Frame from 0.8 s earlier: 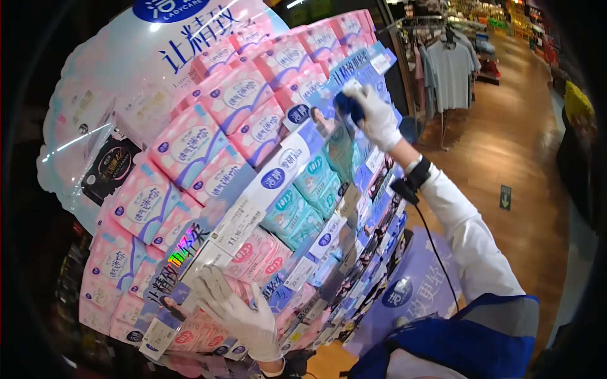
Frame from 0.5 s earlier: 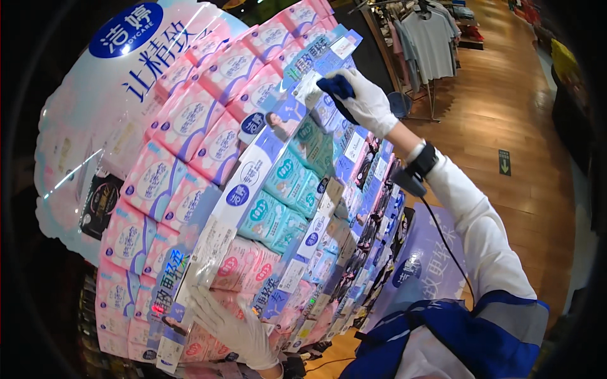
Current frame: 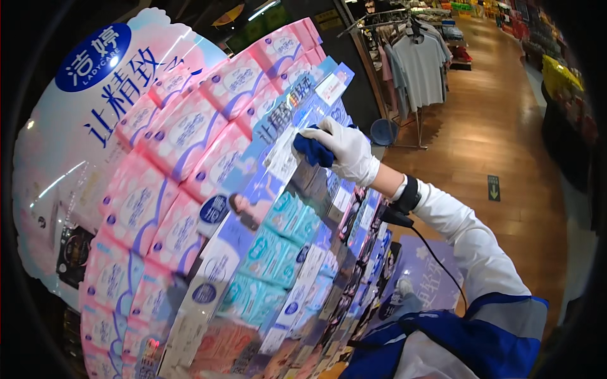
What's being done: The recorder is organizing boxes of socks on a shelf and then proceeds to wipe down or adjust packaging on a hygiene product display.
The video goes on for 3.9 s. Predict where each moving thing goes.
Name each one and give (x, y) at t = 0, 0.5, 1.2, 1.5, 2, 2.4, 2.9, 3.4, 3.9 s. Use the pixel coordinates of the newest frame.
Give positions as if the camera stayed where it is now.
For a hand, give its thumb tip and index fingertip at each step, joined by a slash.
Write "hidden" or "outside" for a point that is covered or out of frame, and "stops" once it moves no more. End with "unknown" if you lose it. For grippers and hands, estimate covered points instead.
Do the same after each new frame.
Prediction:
blue cleaning cloth: (312, 149) (385, 86) (543, 170) (561, 196) (575, 192) hidden hidden hidden hidden
left hand: (206, 361)/(183, 353) (329, 247)/(327, 238) (533, 175)/(534, 155) (558, 197)/(560, 181) (579, 188)/(575, 184) unknown
right hand: (322, 149)/(309, 130) (380, 84)/(377, 77) (547, 160)/(542, 161) (564, 188)/(559, 188) (581, 187)/(573, 189) unknown

